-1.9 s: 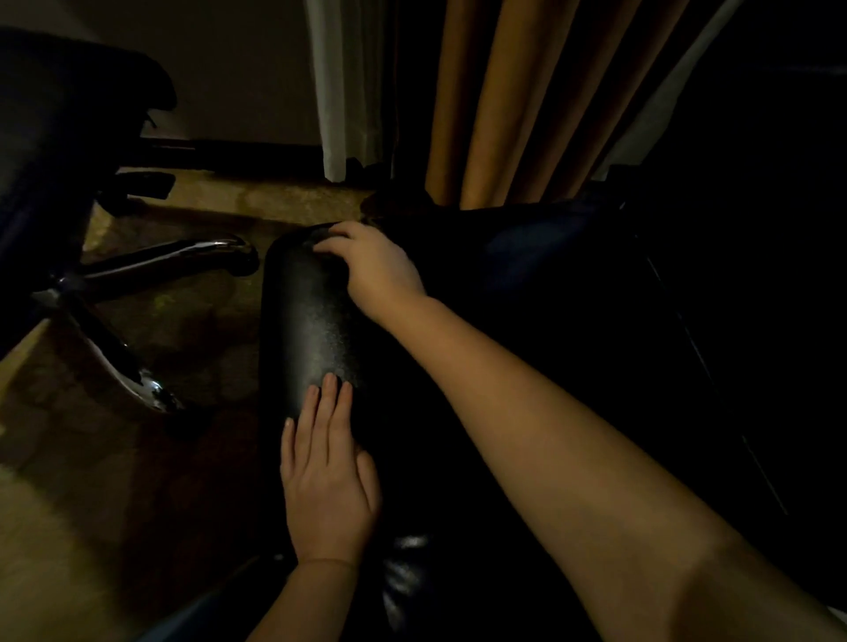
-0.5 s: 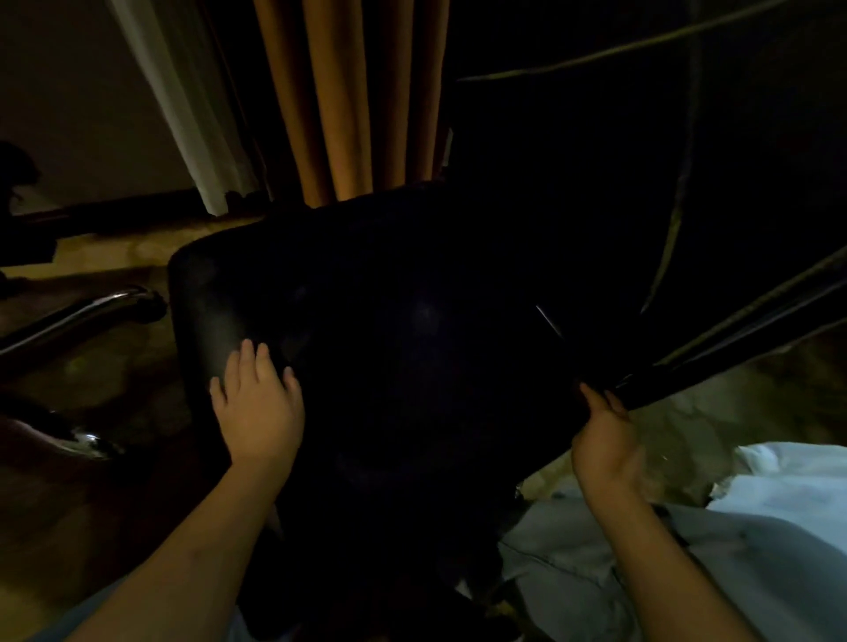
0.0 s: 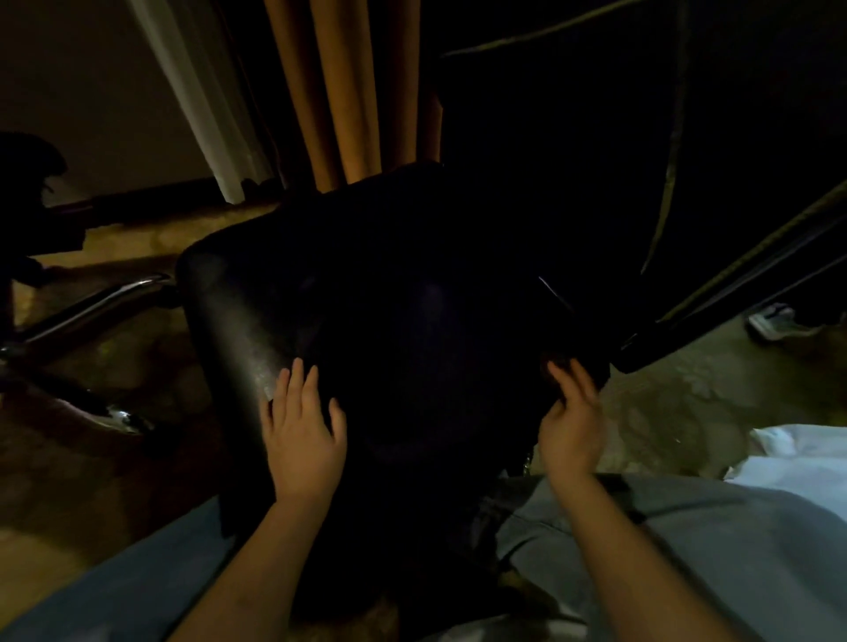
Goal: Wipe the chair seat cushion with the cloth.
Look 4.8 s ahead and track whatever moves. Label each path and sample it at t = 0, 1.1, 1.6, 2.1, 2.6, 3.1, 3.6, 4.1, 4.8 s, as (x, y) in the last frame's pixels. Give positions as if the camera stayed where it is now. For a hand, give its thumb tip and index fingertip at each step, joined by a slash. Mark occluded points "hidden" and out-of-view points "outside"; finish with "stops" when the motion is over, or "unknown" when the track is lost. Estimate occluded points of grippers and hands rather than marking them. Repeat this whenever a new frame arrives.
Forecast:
small dark cloth: (561, 372) hidden outside outside outside hidden outside (835, 275) outside
left hand: (327, 403)/(309, 372) (557, 153)/(560, 34) (627, 220)/(637, 138) (599, 85)/(621, 13) (678, 70)/(699, 8) (747, 159)/(780, 80) (721, 222)/(739, 170) (568, 316)/(589, 274) (597, 355)/(619, 312)

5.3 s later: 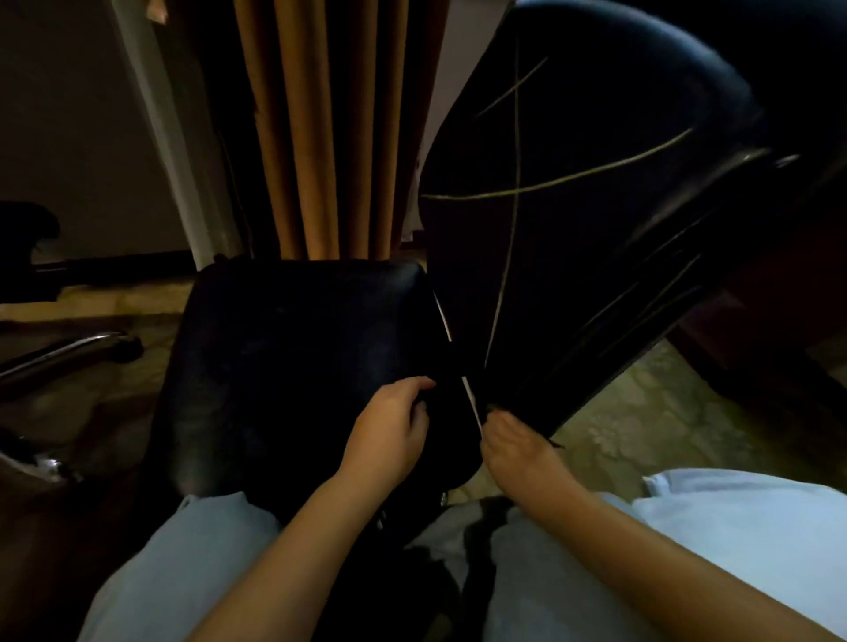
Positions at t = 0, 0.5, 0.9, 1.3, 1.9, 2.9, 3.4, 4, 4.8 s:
small dark cloth: (498, 414) (573, 343) (547, 319) (593, 272) (494, 449) (480, 439) (477, 438) (491, 451) (681, 280)
black leather swivel chair: (459, 352) (459, 352) (459, 352) (459, 352) (459, 352) (459, 352) (463, 357) (464, 365) (476, 375)
left hand: (424, 396)/(433, 372) (469, 374)/(479, 347) (522, 333)/(527, 329) (523, 302)/(539, 301) (486, 377)/(490, 373) (486, 453)/(491, 451) (479, 485)/(481, 472) (507, 468)/(499, 488) (699, 298)/(677, 310)
right hand: (487, 438)/(494, 437) (600, 351)/(576, 333) (559, 343)/(553, 322) (600, 303)/(597, 277) (492, 468)/(477, 443) (523, 471)/(553, 446) (522, 461)/(545, 440) (532, 459)/(541, 441) (631, 409)/(614, 391)

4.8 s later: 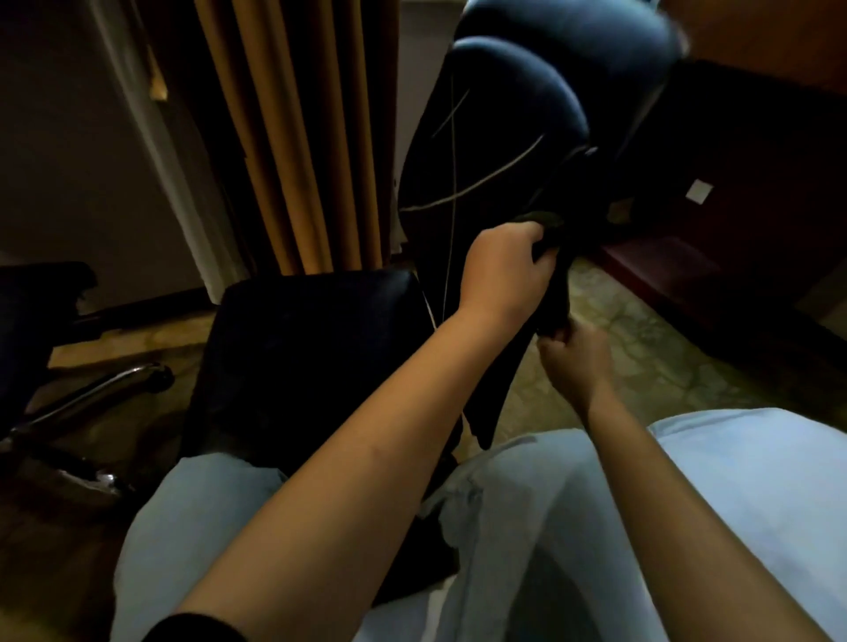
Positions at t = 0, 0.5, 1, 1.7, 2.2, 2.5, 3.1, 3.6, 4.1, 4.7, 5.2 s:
small dark cloth: (540, 230) (509, 236) (583, 94) (503, 192) (525, 174) (473, 238) (487, 219) (444, 361) (447, 376) (437, 371) (576, 56)
black leather swivel chair: (443, 342) (449, 332) (451, 326) (444, 331) (446, 327) (443, 327) (444, 328) (436, 329) (441, 334) (439, 327) (440, 310)
left hand: (552, 241)/(544, 252) (532, 291)/(527, 288) (596, 147)/(590, 119) (518, 225)/(510, 186) (538, 208)/(542, 180) (482, 281)/(488, 254) (498, 261)/(498, 233) (450, 374)/(447, 358) (466, 382)/(456, 373) (443, 378)/(445, 362) (566, 145)/(581, 94)
right hand: (547, 338)/(536, 329) (558, 284)/(566, 239) (566, 281)/(561, 251) (565, 284)/(560, 251) (566, 283)/(563, 260) (567, 287)/(565, 256) (562, 300)/(565, 262) (555, 307)/(562, 269) (549, 321)/(560, 286) (554, 304)/(565, 268) (649, 123)/(689, 66)

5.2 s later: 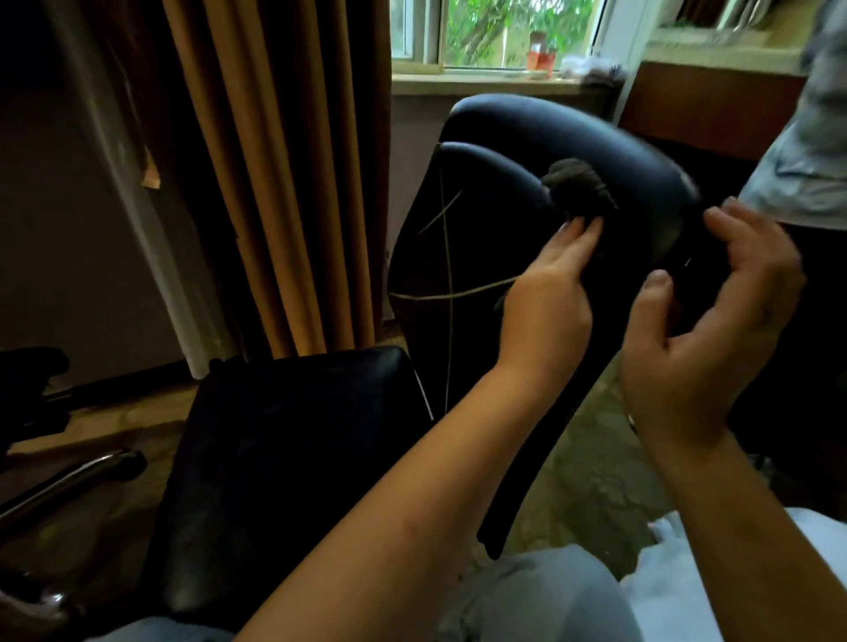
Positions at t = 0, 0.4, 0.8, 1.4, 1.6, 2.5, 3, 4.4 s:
small dark cloth: (578, 189) (447, 354) (432, 382) (448, 287) (419, 340) (481, 189) (404, 258) (348, 147)
black leather swivel chair: (439, 426) (439, 420) (437, 419) (433, 412) (426, 402) (409, 383) stops
left hand: (573, 274)/(585, 224) (460, 393)/(466, 356) (444, 406)/(445, 376) (465, 331)/(467, 299) (430, 358)/(435, 338) (370, 315)/(376, 307) (331, 347)/(337, 337) (266, 340)/(272, 328)
right hand: (669, 274)/(711, 223) (598, 258)/(579, 228) (577, 257)/(556, 235) (570, 246)/(560, 217) (549, 246)/(543, 218) (489, 210)/(482, 184) (421, 285)/(422, 290) (351, 170)/(337, 145)

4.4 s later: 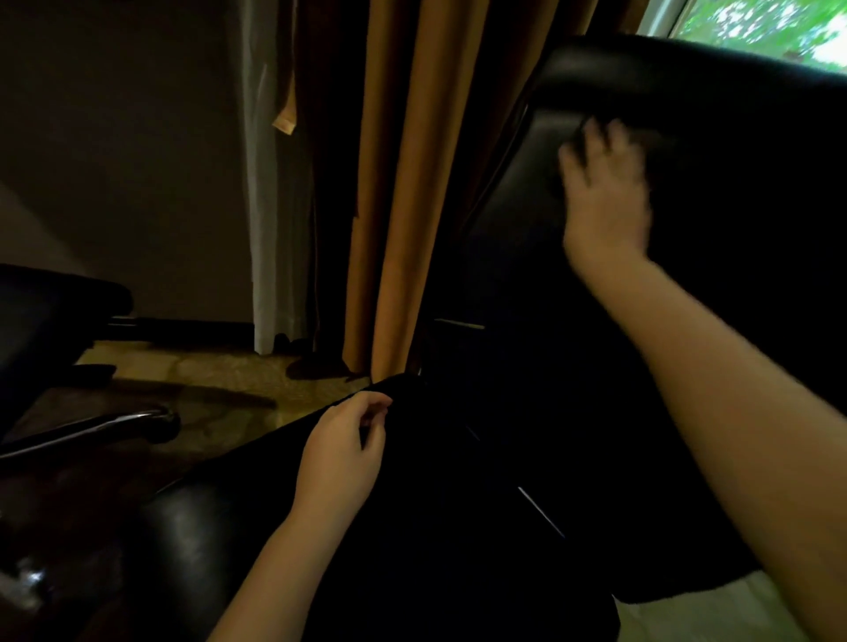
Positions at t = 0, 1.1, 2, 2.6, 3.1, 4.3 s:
small dark cloth: (596, 148) (512, 441) (803, 481) outside outside hidden
black leather swivel chair: (503, 463) (503, 463) (503, 463) (508, 465) (543, 487) outside
left hand: (381, 411)/(395, 394) (406, 430)/(421, 417) (688, 633)/(697, 585) (701, 225)/(705, 224) outside unknown
right hand: (585, 184)/(577, 140) (534, 486)/(520, 455) (836, 554)/(774, 521) outside outside unknown

